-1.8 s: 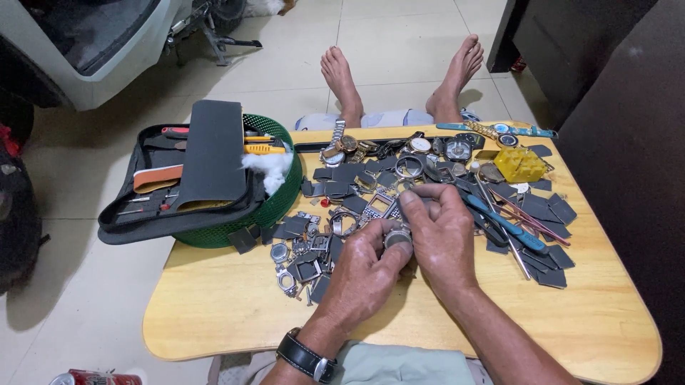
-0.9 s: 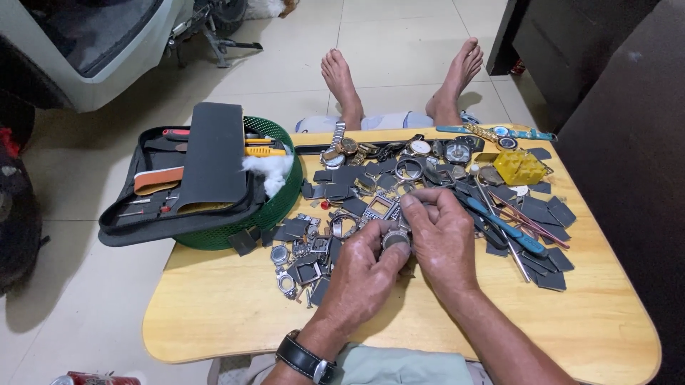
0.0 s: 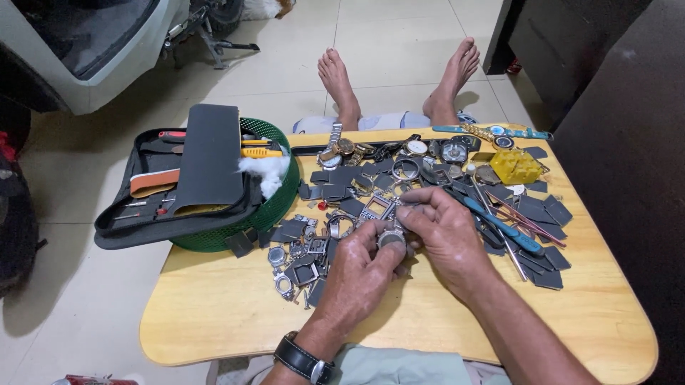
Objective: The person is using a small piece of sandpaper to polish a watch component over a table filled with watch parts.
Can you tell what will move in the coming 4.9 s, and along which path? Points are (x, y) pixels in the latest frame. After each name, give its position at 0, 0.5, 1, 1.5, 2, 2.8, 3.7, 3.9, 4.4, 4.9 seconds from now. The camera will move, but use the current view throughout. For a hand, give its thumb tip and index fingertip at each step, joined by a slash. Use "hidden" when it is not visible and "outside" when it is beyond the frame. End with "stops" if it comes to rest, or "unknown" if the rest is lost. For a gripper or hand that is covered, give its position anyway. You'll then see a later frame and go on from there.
right hand: (400, 216)/(399, 200) (401, 219)/(404, 189) (406, 206)/(415, 193) (396, 212)/(396, 206) (395, 211)/(390, 201) (397, 211)/(405, 194) (397, 210)/(394, 204) (399, 214)/(404, 207) (403, 216)/(395, 198) (407, 208)/(405, 193)

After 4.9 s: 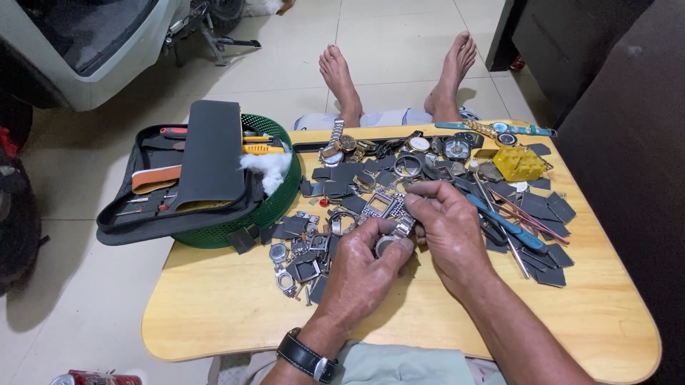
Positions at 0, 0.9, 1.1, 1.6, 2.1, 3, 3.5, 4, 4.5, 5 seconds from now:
small dark sandpaper piece: (409, 210) (395, 224) (397, 218) (394, 217) (403, 209) (391, 219) (395, 215) stops
left hand: (405, 247)/(404, 235) (397, 242)/(393, 211) (399, 247)/(395, 214) (402, 246)/(407, 225) (400, 247)/(397, 210) (398, 245)/(386, 209) (398, 246)/(393, 208) (402, 245)/(394, 228) (401, 247)/(398, 227) (402, 250)/(401, 230)
right hand: (408, 204)/(406, 189) (394, 211)/(397, 208) (397, 203)/(401, 202) (395, 208)/(405, 191) (408, 200)/(413, 190) (392, 209)/(393, 207) (397, 207)/(399, 199) (400, 196)/(406, 193) (393, 209)/(398, 198) (398, 202)/(405, 197)

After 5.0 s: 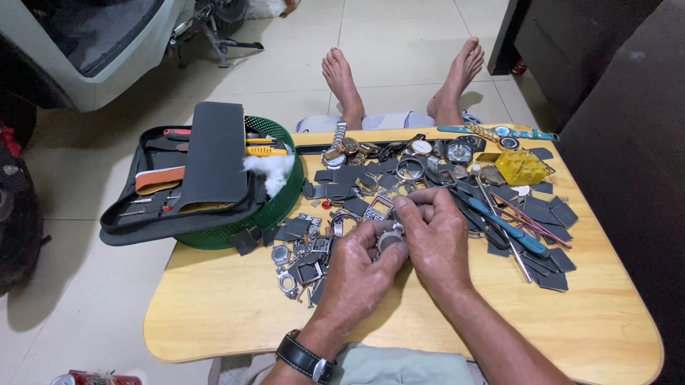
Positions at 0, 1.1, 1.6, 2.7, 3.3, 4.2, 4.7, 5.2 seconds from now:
small dark sandpaper piece: (397, 214) (389, 218) (398, 216) (397, 218) (399, 216) (394, 221) (394, 228) (398, 219)
right hand: (399, 204)/(406, 200) (389, 212)/(387, 209) (399, 206)/(402, 199) (398, 211)/(403, 199) (401, 208)/(406, 200) (397, 213)/(400, 193) (390, 215)/(387, 195) (398, 208)/(399, 198)

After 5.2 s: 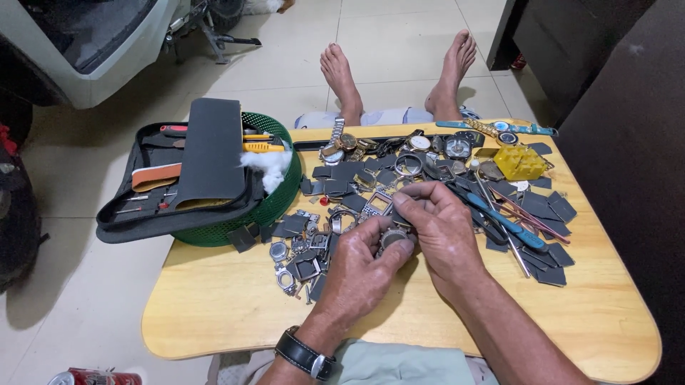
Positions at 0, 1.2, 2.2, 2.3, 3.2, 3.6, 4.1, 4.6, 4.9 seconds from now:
small dark sandpaper piece: (398, 215) (405, 208) (401, 212) (400, 211) (404, 210) (410, 205) (404, 210) (409, 210) (401, 218)
left hand: (407, 250)/(408, 228) (407, 251)/(407, 229) (404, 249)/(404, 226) (405, 248)/(403, 226) (407, 253)/(407, 229) (408, 251)/(409, 228) (407, 250)/(404, 224) (400, 235)/(412, 240) (390, 225)/(399, 239)
right hand: (398, 204)/(399, 194) (406, 199)/(413, 193) (403, 205)/(410, 192) (400, 202)/(407, 192) (404, 200)/(411, 190) (410, 197)/(418, 190) (406, 202)/(417, 185) (410, 201)/(415, 193) (401, 209)/(406, 194)

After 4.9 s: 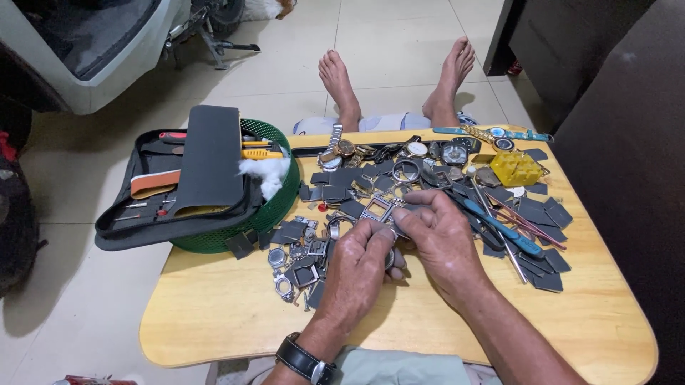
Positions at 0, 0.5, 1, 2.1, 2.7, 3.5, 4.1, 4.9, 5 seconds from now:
silver metal wristwatch: (391, 251) (398, 239) (400, 237) (387, 239) (389, 244) (396, 258) (395, 247) (401, 238) (401, 238)
small dark sandpaper piece: (399, 225) (403, 218) (403, 211) (404, 222) (394, 225) (396, 222) (401, 220) (407, 214) (408, 214)
left hand: (388, 232)/(397, 245) (395, 237)/(405, 245) (396, 239)/(406, 240) (399, 239)/(403, 237) (388, 236)/(392, 217) (395, 240)/(398, 214) (389, 241)/(400, 217) (398, 242)/(395, 216) (399, 245)/(401, 232)
right hand: (399, 215)/(404, 200) (404, 210)/(411, 198) (405, 202)/(409, 194) (405, 220)/(393, 196) (400, 211)/(403, 214) (400, 212)/(398, 201) (402, 215)/(404, 198) (408, 209)/(413, 196) (407, 208)/(412, 196)

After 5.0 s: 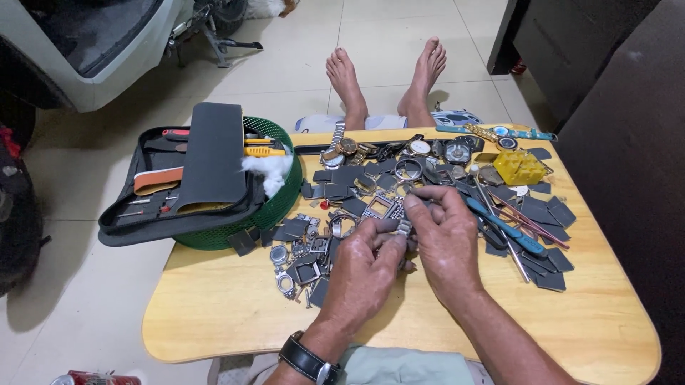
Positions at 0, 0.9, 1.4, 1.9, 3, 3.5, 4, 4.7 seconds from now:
silver metal wristwatch: (402, 235) (398, 248) (400, 243) (397, 247) (402, 240) (399, 240) (393, 245) (391, 246)
small dark sandpaper piece: (409, 212) (402, 217) (403, 217) (394, 223) (406, 219) (399, 219) (396, 221) (390, 223)
left hand: (400, 242)/(402, 230) (391, 237)/(403, 235) (390, 233)/(399, 239) (387, 232)/(397, 237) (393, 235)/(401, 240) (389, 233)/(401, 241) (384, 233)/(399, 231) (382, 228)/(386, 209)
right hand: (409, 206)/(414, 193) (403, 208)/(402, 202) (404, 209)/(407, 200) (395, 218)/(399, 199) (410, 213)/(416, 190) (401, 214)/(405, 193) (398, 215)/(411, 189) (392, 219)/(399, 195)

